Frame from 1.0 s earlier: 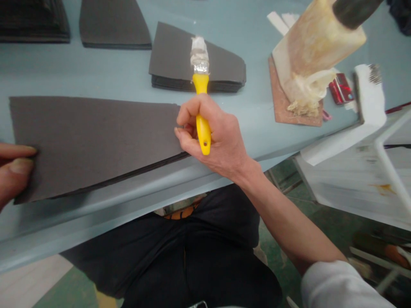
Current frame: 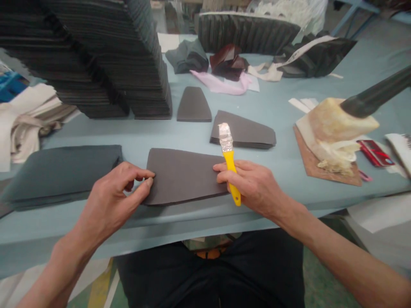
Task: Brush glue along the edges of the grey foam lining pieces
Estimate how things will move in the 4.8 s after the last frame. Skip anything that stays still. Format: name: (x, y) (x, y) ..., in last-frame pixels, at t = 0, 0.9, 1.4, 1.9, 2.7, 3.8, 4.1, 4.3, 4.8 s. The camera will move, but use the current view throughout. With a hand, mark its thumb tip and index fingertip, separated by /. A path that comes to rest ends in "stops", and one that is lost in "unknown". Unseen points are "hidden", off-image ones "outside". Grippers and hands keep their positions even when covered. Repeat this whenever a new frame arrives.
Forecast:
yellow-handled glue brush: (230, 163) (231, 160) (216, 156) (213, 160) (212, 160) (213, 159) (203, 149) (196, 158) (195, 158)
left hand: (151, 181)/(153, 180) (206, 182)/(205, 161) (201, 181)/(200, 157) (194, 193)/(176, 155) (191, 193)/(176, 155) (87, 185)/(89, 174) (88, 185)/(91, 173) (86, 189)/(87, 175) (65, 178)/(72, 178)
right hand: (227, 177)/(221, 183) (223, 176)/(218, 180) (201, 172)/(196, 170) (193, 184)/(195, 174) (192, 185)/(197, 173) (193, 187)/(199, 174) (182, 187)/(187, 170) (179, 189)/(182, 177) (182, 188)/(183, 177)

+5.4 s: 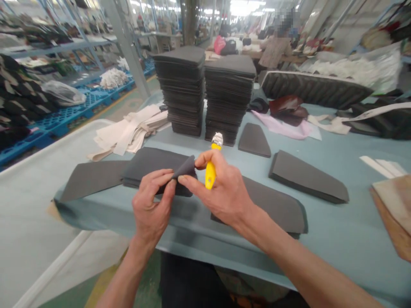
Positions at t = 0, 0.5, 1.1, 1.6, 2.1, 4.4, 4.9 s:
yellow-handled glue brush: (214, 157) (206, 149) (253, 154) (352, 193) (346, 204) (333, 201) (389, 215)
dark blue-grey fabric piece: (168, 165) (174, 175) (205, 187) (262, 192) (265, 201) (242, 195) (265, 197)
left hand: (173, 179)/(174, 177) (151, 191)/(178, 189) (185, 179)/(184, 180) (237, 181)/(222, 181) (240, 189)/(216, 191) unknown
right hand: (183, 177)/(197, 167) (186, 164)/(190, 167) (234, 169)/(240, 167) (309, 197)/(329, 200) (312, 208)/(327, 211) (304, 210)/(313, 209) (354, 214)/(361, 218)

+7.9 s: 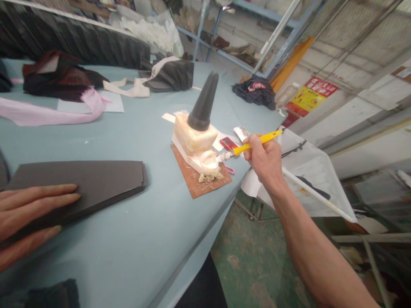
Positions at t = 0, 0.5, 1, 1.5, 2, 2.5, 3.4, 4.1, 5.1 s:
yellow-handled glue brush: (247, 146) (238, 149) (172, 146) (54, 141) (19, 142) (28, 143) (110, 142) (159, 144) outside

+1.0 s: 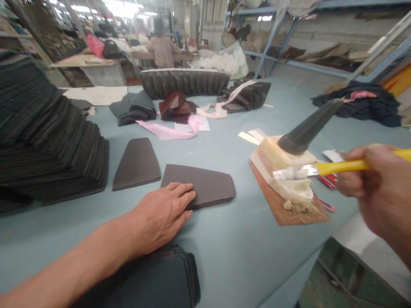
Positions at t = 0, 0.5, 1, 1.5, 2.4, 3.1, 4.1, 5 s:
yellow-handled glue brush: (276, 165) (200, 151) (182, 150) (183, 151) (221, 154) (258, 160) (182, 197) (238, 190)
left hand: (190, 209)/(195, 200) (189, 207)/(192, 208) (188, 210)/(192, 209) (189, 208)/(192, 207) (188, 206)/(196, 203) (186, 205)/(195, 198) (172, 171)/(184, 176) (179, 176)/(178, 173)

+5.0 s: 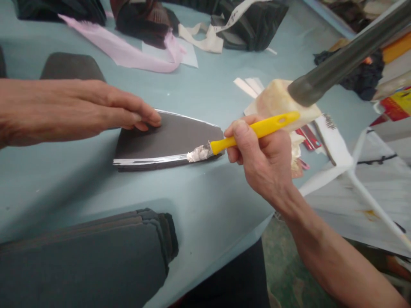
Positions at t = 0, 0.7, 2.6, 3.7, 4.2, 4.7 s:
yellow-handled glue brush: (236, 139) (290, 144) hidden hidden hidden hidden
grey foam lining piece: (170, 137) (170, 137) hidden outside (35, 196) (59, 207)
left hand: (145, 118)/(147, 121) (153, 167)/(154, 137) unknown
right hand: (230, 117)/(224, 140) (291, 129)/(279, 143) unknown

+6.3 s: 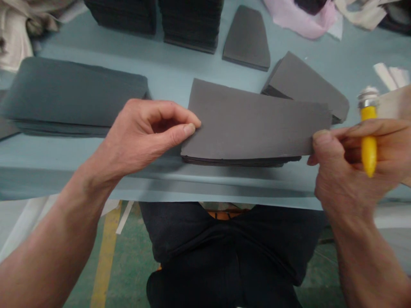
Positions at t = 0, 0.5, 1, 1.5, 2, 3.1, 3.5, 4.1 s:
yellow-handled glue brush: (376, 128) (370, 128) (358, 131) (356, 130) (356, 128) (366, 128) (363, 130) (357, 130)
left hand: (196, 129)/(198, 129) (198, 130)/(197, 131) (196, 133)/(199, 133) (197, 131)/(198, 132) (197, 129)/(200, 127) (204, 127)/(198, 123) (202, 128)/(200, 126) (198, 131)/(200, 129)

